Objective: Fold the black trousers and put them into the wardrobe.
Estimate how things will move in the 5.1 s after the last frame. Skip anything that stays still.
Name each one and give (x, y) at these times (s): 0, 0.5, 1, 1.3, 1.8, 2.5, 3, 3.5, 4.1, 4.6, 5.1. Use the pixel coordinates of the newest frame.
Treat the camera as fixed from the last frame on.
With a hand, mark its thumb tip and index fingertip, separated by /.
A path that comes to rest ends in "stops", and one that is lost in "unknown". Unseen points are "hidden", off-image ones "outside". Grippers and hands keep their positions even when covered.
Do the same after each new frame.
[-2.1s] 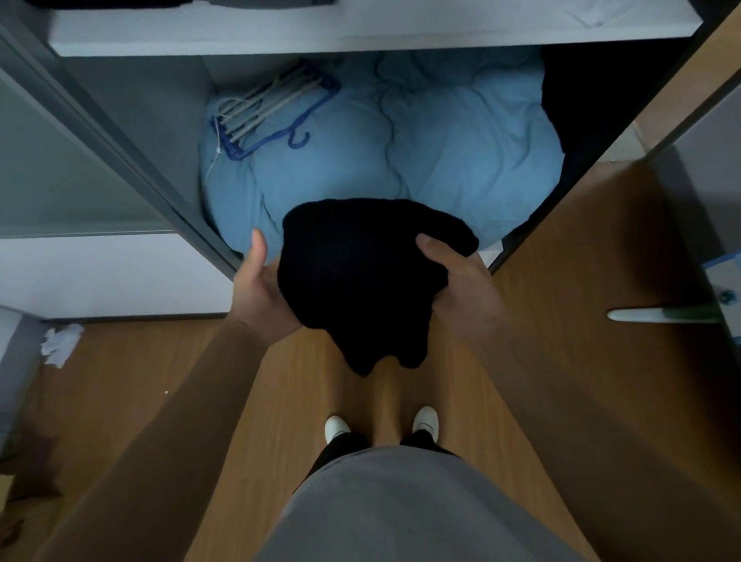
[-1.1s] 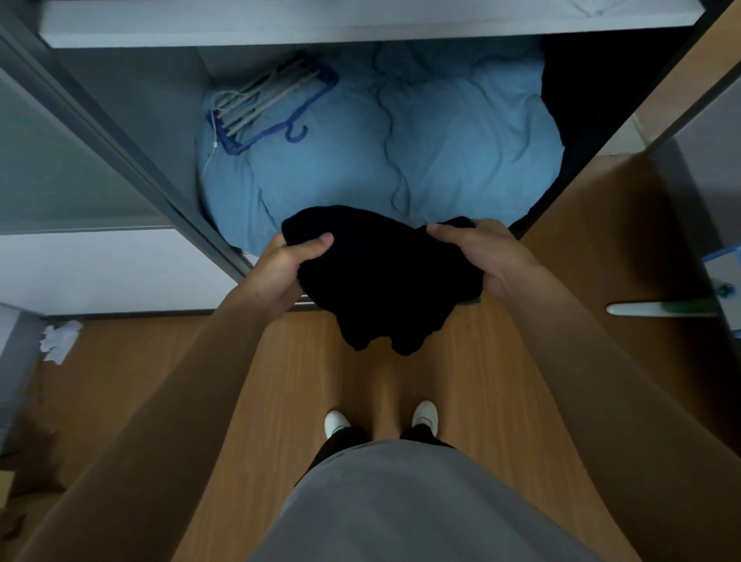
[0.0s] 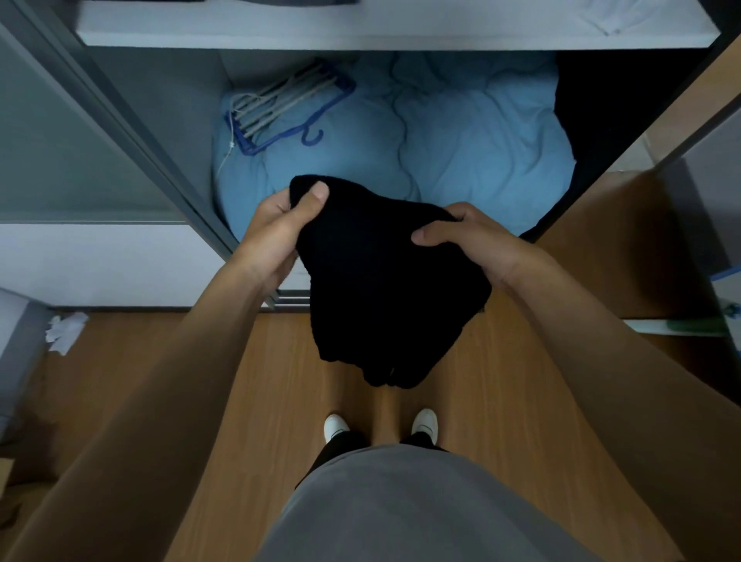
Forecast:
black trousers: (388, 284) (398, 281) (392, 280) (380, 259) (360, 237) (279, 108) outside outside outside outside outside
left hand: (329, 192)/(338, 194) (359, 283)/(366, 262) (348, 286)/(354, 260) (352, 244)/(345, 229) (305, 262)/(321, 220) (206, 110)/(229, 87) outside outside outside outside outside
right hand: (409, 239)/(413, 234) (429, 199)/(414, 214) (435, 190)/(405, 206) (475, 201)/(419, 217) (415, 243)/(405, 226) (353, 61)/(338, 74) outside outside outside outside outside

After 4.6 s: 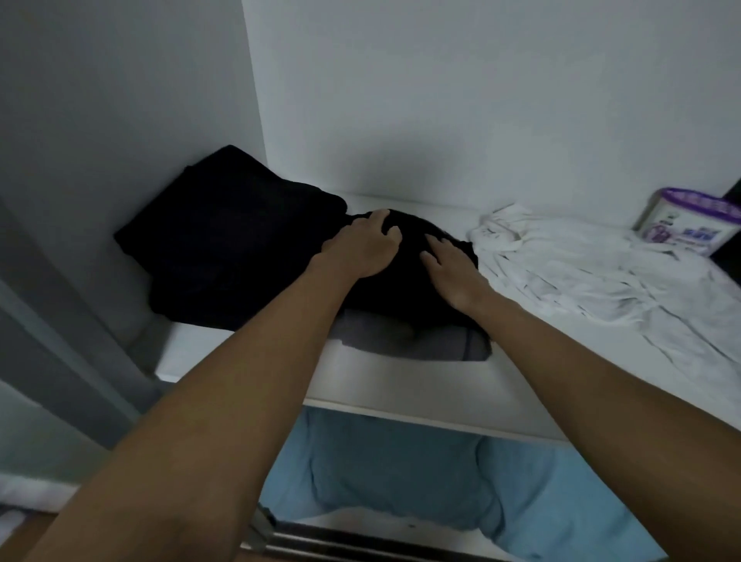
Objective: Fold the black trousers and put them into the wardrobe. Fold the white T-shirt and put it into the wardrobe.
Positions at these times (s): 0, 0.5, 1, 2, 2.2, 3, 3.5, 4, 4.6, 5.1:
black trousers: (405, 272) (409, 251) stops
white T-shirt: (602, 278) (602, 278) (678, 299) outside outside outside outside outside outside outside
left hand: (396, 229)/(387, 212) (511, 268)/(521, 260) (610, 322)/(620, 335) outside outside outside outside outside outside outside
right hand: (425, 252)/(427, 234) (598, 273)/(580, 258) (724, 343)/(722, 348) (737, 454)/(668, 479) outside unknown

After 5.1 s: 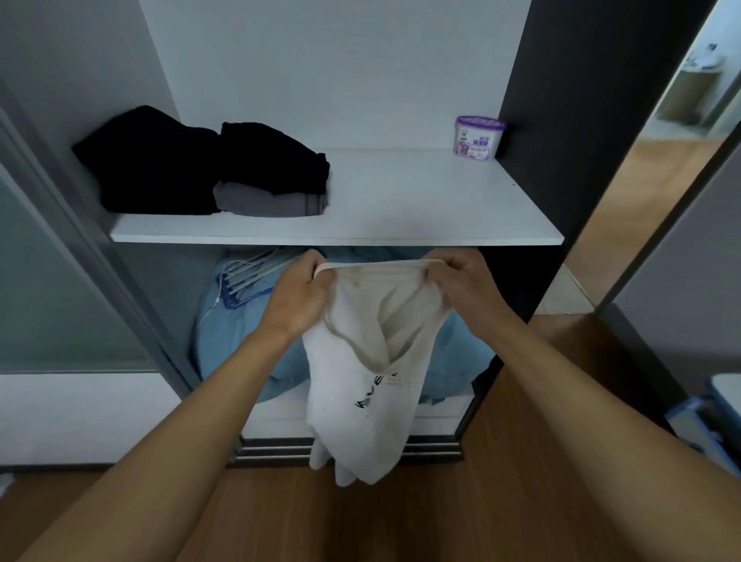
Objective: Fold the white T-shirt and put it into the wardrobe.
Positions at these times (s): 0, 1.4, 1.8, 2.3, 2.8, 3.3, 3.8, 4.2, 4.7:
white T-shirt: (370, 365) (389, 405) (402, 397) (386, 395) (392, 405) (389, 419) (393, 410) (379, 401) (355, 421)
left hand: (326, 269)/(328, 279) (307, 349)/(298, 353) (341, 310)/(312, 341) (403, 321)/(379, 352) (395, 347)/(393, 361) (367, 354)/(364, 338) (355, 368)/(366, 364) (328, 398)/(330, 404) (284, 370)/(303, 370)
right hand: (427, 272)/(429, 288) (448, 351)/(447, 340) (451, 322)/(461, 339) (402, 324)/(397, 331) (411, 325)/(417, 318) (403, 334)/(417, 336) (396, 346)/(393, 354) (392, 325)/(379, 329) (428, 369)/(413, 383)

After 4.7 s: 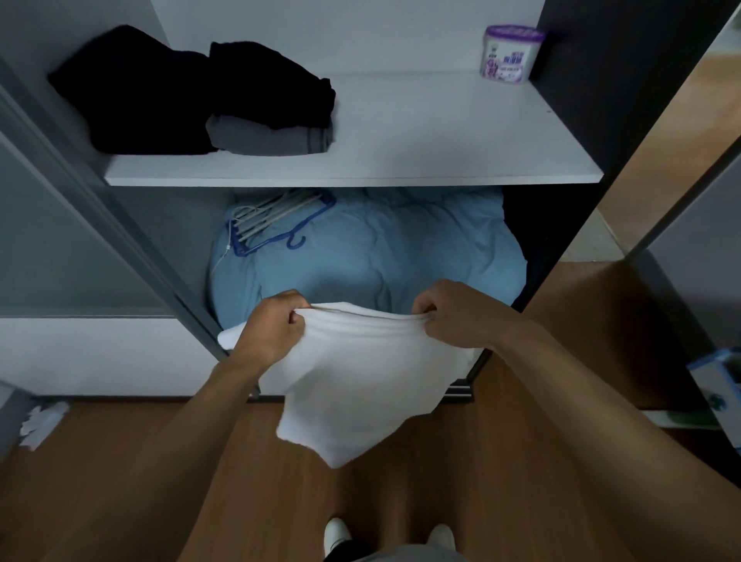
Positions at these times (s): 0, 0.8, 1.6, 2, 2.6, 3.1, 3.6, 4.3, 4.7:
white T-shirt: (359, 371) (409, 369) (402, 373) (412, 373) (395, 390) (371, 382) (394, 376) (381, 382) (395, 381)
left hand: (288, 319)/(307, 319) (301, 325)/(315, 328) (357, 319)/(382, 331) (375, 342)/(386, 336) (366, 358)/(375, 358) (354, 342)/(367, 341) (355, 338)/(352, 304) (342, 326)/(345, 333) (360, 363)/(358, 338)
right hand: (437, 320)/(420, 334) (393, 331)/(402, 347) (388, 305)/(381, 299) (471, 258)/(441, 277) (420, 344)/(415, 343) (400, 385)/(418, 310) (414, 335)/(442, 359) (417, 363)/(428, 372) (417, 355)/(438, 372)

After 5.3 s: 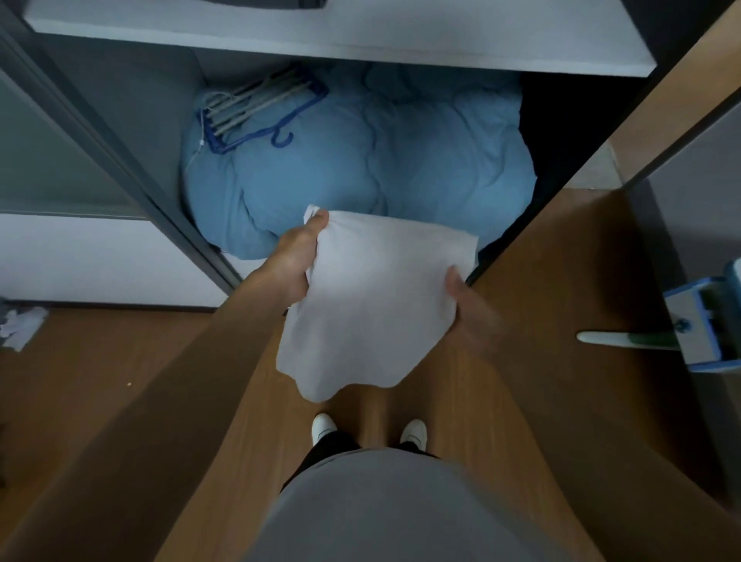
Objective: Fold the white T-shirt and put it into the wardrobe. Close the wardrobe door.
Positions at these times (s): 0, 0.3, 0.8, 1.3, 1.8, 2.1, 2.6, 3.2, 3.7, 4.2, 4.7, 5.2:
white T-shirt: (373, 299) (348, 285) (302, 309) (224, 194) outside outside outside outside outside outside outside outside
folded grey garment: (272, 3) (272, 3) (272, 3) (272, 3) (272, 3) (272, 3) (272, 3) (272, 3) outside outside outside outside
sliding wardrobe door with frosted glass: (98, 137) (98, 137) (98, 137) (98, 137) (98, 137) (98, 137) (98, 137) (98, 137) (98, 137) (98, 137) (98, 137) outside
left hand: (328, 207)/(334, 231) (290, 239)/(315, 251) (265, 309)/(270, 287) (159, 165)/(184, 183) outside outside outside outside outside outside outside outside
right hand: (436, 264)/(405, 268) (383, 263)/(379, 259) (350, 295)/(358, 302) (316, 138)/(309, 146) outside outside outside outside outside outside outside outside

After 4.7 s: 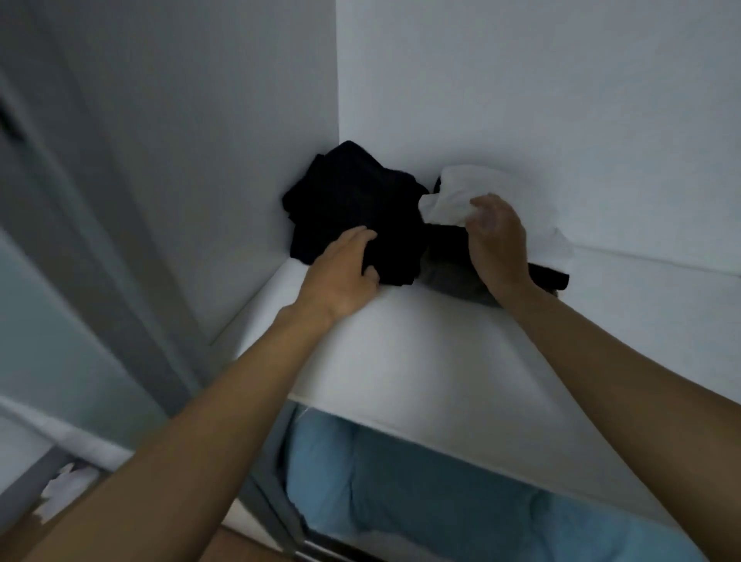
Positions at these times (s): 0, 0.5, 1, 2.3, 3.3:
sliding wardrobe door with frosted glass: (162, 336) (185, 295) (190, 284) (620, 505) outside
left hand: (371, 269)/(371, 231) (167, 411)/(172, 368) (198, 424)/(212, 402) outside outside
right hand: (470, 218)/(469, 205) (160, 238)/(134, 267) (218, 243)/(189, 280) outside outside

